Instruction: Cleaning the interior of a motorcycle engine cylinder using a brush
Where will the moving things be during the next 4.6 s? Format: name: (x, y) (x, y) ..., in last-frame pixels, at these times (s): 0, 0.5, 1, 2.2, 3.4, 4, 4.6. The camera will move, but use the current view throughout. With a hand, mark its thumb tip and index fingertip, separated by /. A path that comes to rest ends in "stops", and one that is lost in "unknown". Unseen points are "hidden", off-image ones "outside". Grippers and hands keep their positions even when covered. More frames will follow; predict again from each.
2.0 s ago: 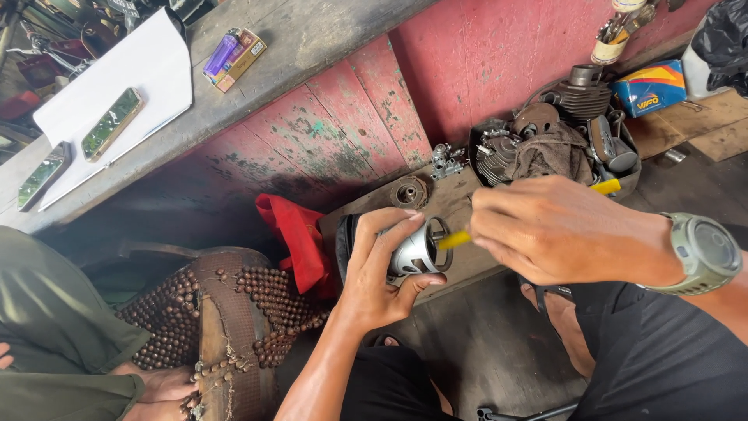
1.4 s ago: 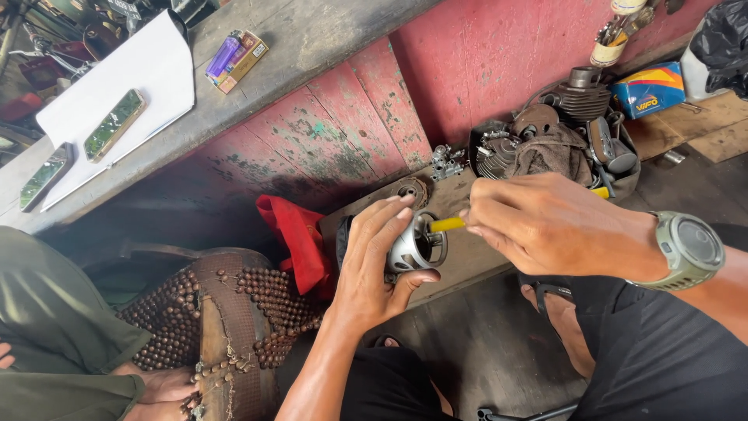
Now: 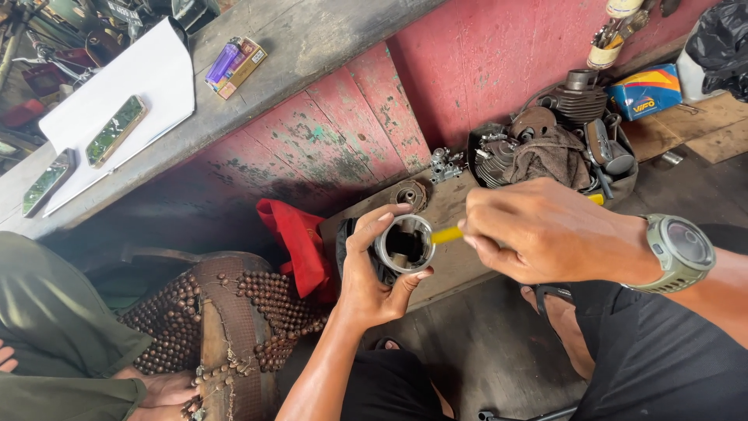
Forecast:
silver metal piston: (404, 244) (404, 245) (407, 244) (386, 267) (403, 272) (405, 261) (395, 241)
yellow toothbrush: (450, 234) (449, 234) (453, 228) (392, 238) (411, 243) (413, 235) (409, 213)
left hand: (425, 271)/(389, 222) (427, 272)/(389, 221) (433, 271)/(390, 218) (398, 291)/(351, 253) (360, 350)/(348, 328) (312, 293)/(306, 269) (146, 123)/(94, 86)
right hand: (473, 233)/(484, 235) (473, 231)/(481, 234) (473, 230)/(481, 223) (393, 295)/(376, 232) (408, 294)/(399, 239) (411, 285)/(397, 233) (402, 268)/(381, 209)

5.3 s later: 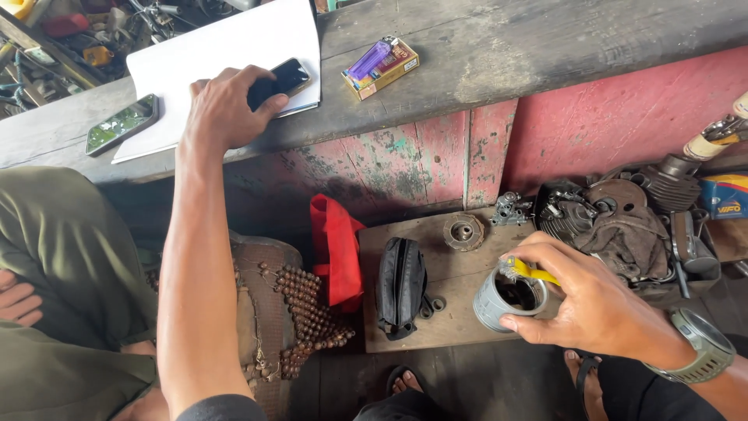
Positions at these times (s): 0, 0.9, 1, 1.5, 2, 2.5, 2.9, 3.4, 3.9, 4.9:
silver metal piston: (511, 297) (510, 298) (511, 297) (522, 302) (538, 297) (557, 306) (565, 308) (586, 298) (581, 301) (554, 302)
yellow toothbrush: (534, 272) (537, 273) (539, 273) (549, 275) (567, 273) (581, 279) (588, 283) (616, 274) (609, 274) (581, 283)
black smartphone with gold edges: (273, 85) (269, 75) (270, 75) (272, 79) (319, 120) (319, 120) (308, 109) (285, 86) (398, 273) (433, 288)
left hand: (283, 96)/(269, 79) (270, 115)/(231, 58) (270, 114)/(231, 57) (267, 113)/(232, 56) (462, 274)/(447, 204) (421, 173)/(364, 113) (339, 104)/(247, 90) (308, 84)/(212, 68) (424, 285)/(370, 251) (564, 360)/(559, 260)
right hand: (508, 325)/(510, 262) (507, 326)/(510, 262) (509, 326)/(512, 261) (519, 330)/(523, 263) (531, 324)/(544, 262) (545, 324)/(562, 275) (553, 329)/(569, 275) (566, 320)/(594, 268) (563, 320)/(585, 265) (551, 335)/(561, 270)

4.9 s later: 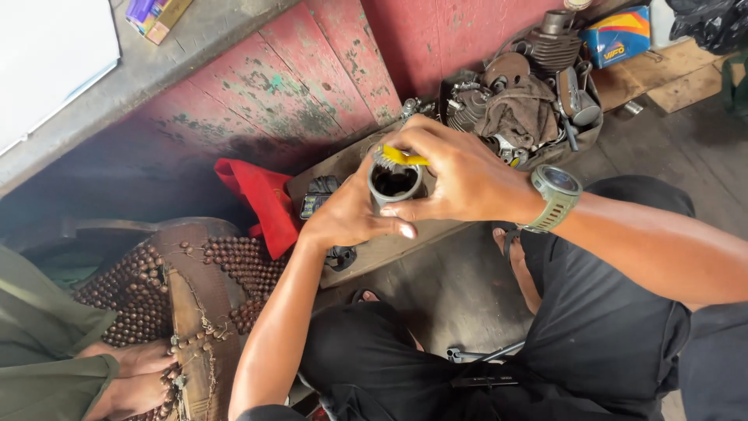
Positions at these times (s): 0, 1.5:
silver metal piston: (395, 184) (367, 194)
left hand: (415, 231)/(404, 144) (393, 217)/(363, 171)
right hand: (391, 213)/(388, 151) (415, 144)/(429, 145)

